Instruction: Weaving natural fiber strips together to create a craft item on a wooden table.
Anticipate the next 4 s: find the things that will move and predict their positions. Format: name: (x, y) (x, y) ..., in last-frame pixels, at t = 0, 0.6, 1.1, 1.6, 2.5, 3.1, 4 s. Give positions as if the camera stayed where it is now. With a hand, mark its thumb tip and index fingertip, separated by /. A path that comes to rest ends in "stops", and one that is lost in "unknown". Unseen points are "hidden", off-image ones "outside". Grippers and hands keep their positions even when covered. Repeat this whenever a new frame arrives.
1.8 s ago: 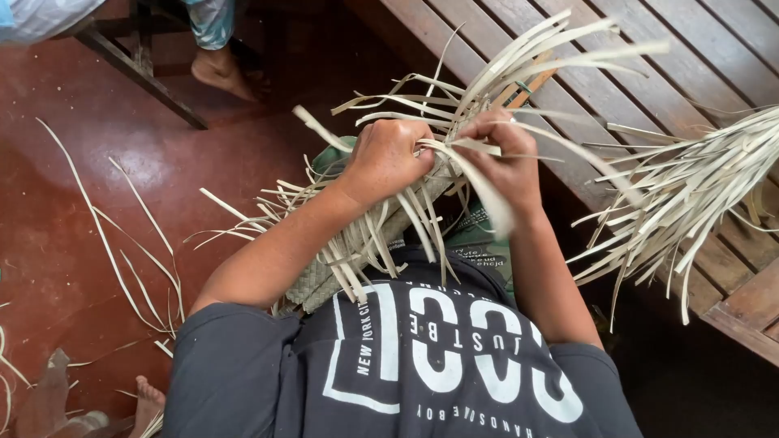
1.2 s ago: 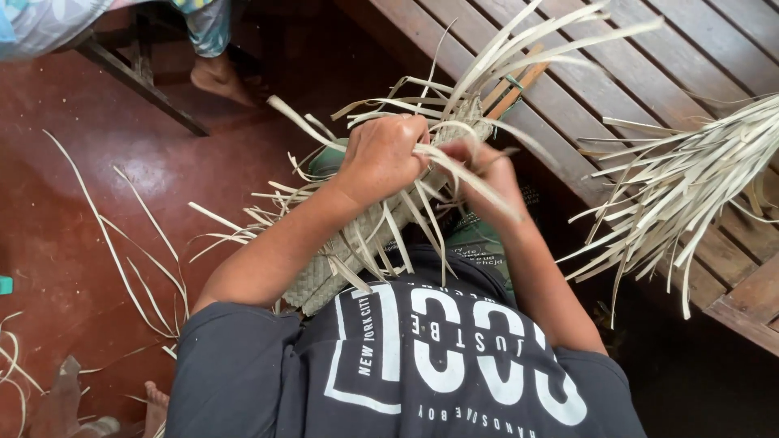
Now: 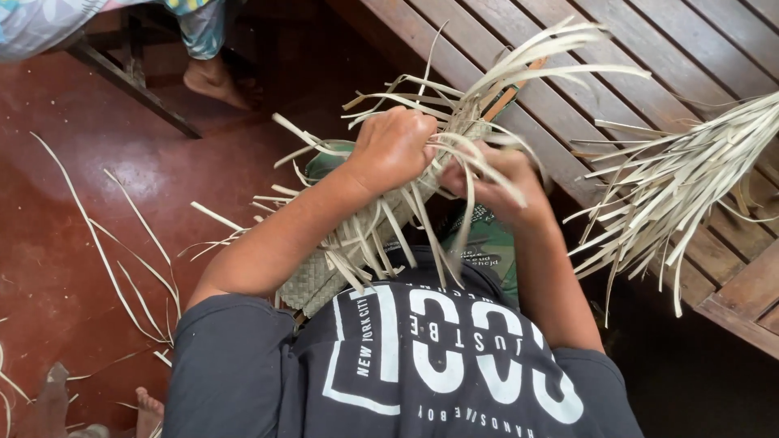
woven fiber mat on wooden sticks: (377, 219) (376, 208) (376, 207) (366, 210) (363, 211) (379, 206) (373, 214)
left hand: (429, 146)/(419, 151) (424, 110)/(425, 121) (409, 117)/(408, 119) (409, 142)/(393, 133) (319, 153)/(314, 154) (431, 133)/(397, 157) (425, 152)/(410, 104)
right hand: (450, 185)/(453, 189) (404, 197)/(399, 201) (455, 167)/(451, 169) (415, 151)/(402, 117) (408, 151)/(405, 144) (423, 165)/(427, 159) (429, 137)/(434, 136)

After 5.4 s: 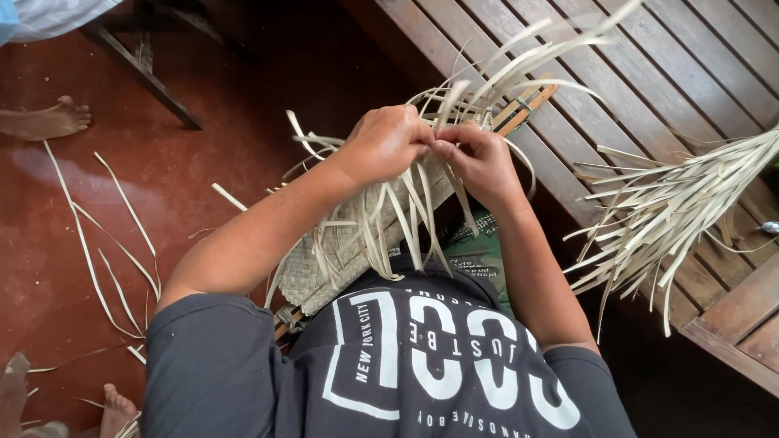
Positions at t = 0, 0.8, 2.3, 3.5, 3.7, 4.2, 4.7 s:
left hand: (431, 155)/(429, 156) (432, 157)/(433, 167) (445, 149)/(451, 154) (456, 151)/(454, 146) (456, 157)/(447, 155) (451, 148)/(445, 152) (455, 119)/(441, 137)
right hand: (431, 146)/(432, 140) (452, 146)/(454, 140) (467, 137)/(476, 146) (457, 146)/(465, 140) (466, 130)/(475, 134) (605, 177)/(530, 170) (451, 152)/(448, 154)

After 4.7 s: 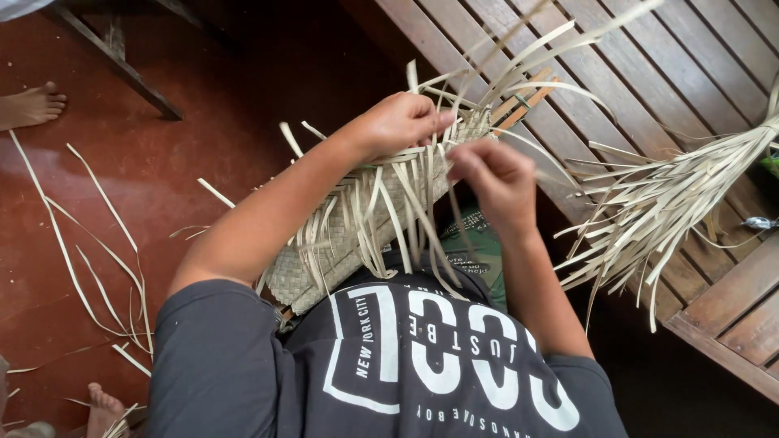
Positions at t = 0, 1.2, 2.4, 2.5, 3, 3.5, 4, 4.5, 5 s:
left hand: (451, 118)/(436, 136) (432, 155)/(422, 155) (431, 152)/(433, 160) (434, 154)/(434, 158) (444, 146)/(452, 149) (407, 149)/(416, 151) (407, 121)/(415, 116) (421, 138)/(416, 149) (418, 139)/(417, 142)
right hand: (448, 154)/(445, 155) (467, 141)/(463, 131) (442, 145)/(452, 150) (439, 137)/(447, 145) (465, 136)/(458, 128) (448, 151)/(444, 141) (438, 142)/(436, 139) (467, 137)/(464, 129) (486, 135)/(492, 99)

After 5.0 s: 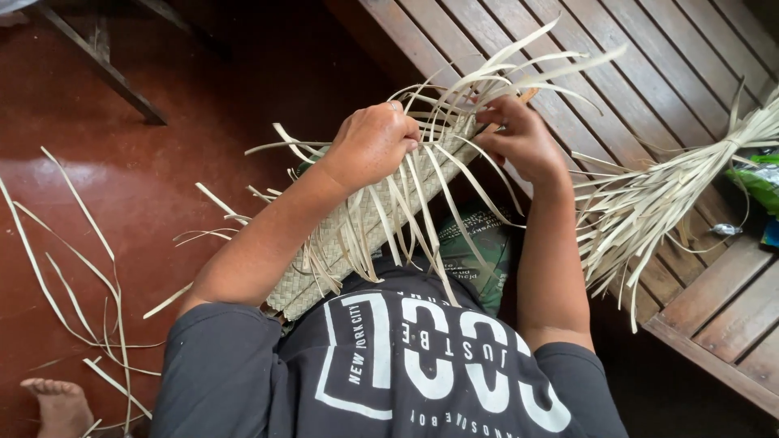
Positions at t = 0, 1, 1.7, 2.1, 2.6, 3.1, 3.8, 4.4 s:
left hand: (414, 145)/(413, 148) (414, 147)/(422, 153) (410, 131)/(410, 146) (430, 151)/(427, 151) (427, 149)/(427, 150) (435, 153)/(443, 152) (439, 138)/(424, 142) (436, 138)/(428, 141)
right hand: (479, 143)/(485, 108) (453, 136)/(447, 131) (436, 177)/(438, 170) (427, 174)/(434, 171) (474, 158)/(480, 148) (443, 129)/(454, 129) (438, 161)/(441, 160) (470, 135)/(482, 129)

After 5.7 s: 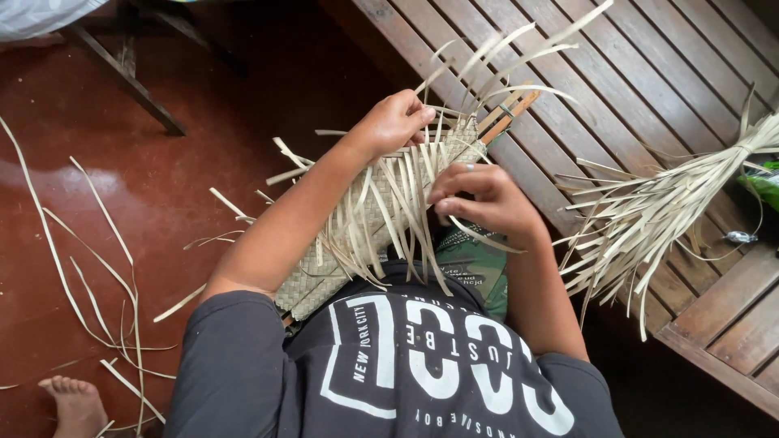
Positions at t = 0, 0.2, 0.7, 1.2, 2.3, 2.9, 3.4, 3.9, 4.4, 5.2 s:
woven fiber mat on wooden sticks: (375, 209) (373, 213) (372, 216) (372, 214) (373, 219) (361, 217) (366, 217) (359, 215) (362, 214) (386, 197)
left hand: (435, 111)/(427, 120) (435, 108)/(425, 116) (431, 129)/(421, 118) (441, 142)/(425, 132) (395, 140)/(409, 153) (319, 76)/(337, 77) (386, 130)/(395, 133) (365, 130)/(353, 144) (355, 148)/(349, 155) (350, 135)/(359, 136)
right hand: (433, 209)/(431, 202) (476, 139)/(477, 133) (446, 143)/(446, 134) (442, 138)/(451, 142) (437, 140)/(438, 138) (439, 141)/(443, 141) (434, 141)/(443, 140) (430, 141)/(443, 141) (443, 143)/(447, 137) (646, 246)/(647, 241)

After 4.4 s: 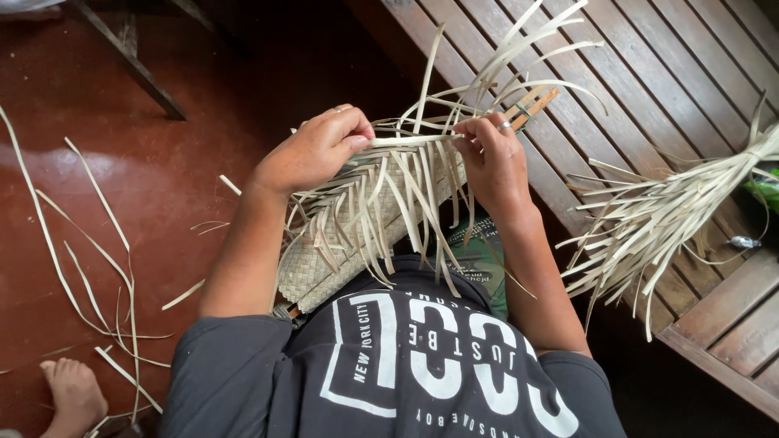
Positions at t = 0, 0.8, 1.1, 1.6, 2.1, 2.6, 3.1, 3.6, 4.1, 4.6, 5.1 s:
woven fiber mat on wooden sticks: (371, 207) (392, 192) stops
tied bundle of fiber strips: (684, 204) (684, 204) (684, 204) (684, 204) (684, 204) (684, 204) (641, 194) (620, 196) (666, 196) stops
single pale fiber strip: hidden hidden hidden hidden hidden hidden (596, 229) (583, 232) (523, 217) (441, 238) (291, 118)
left hand: (369, 140)/(363, 147) (365, 126)/(373, 128) (354, 127)/(363, 127) (451, 233)/(462, 221) (539, 266)/(541, 268) (608, 248)/(596, 252) (572, 280)/(559, 282) (552, 274)/(546, 281) (434, 234)/(425, 257) (416, 266)/(387, 272) (323, 156)/(335, 134)
right hand: (457, 138)/(461, 132) (656, 248)/(657, 244) (714, 279)/(712, 274) (602, 249)/(626, 247) (703, 238)/(708, 239) (673, 224)/(688, 218) (644, 224)/(634, 213) (629, 159)/(661, 148) (719, 121)/(720, 109) (476, 197)/(468, 200) (478, 175)/(466, 177)

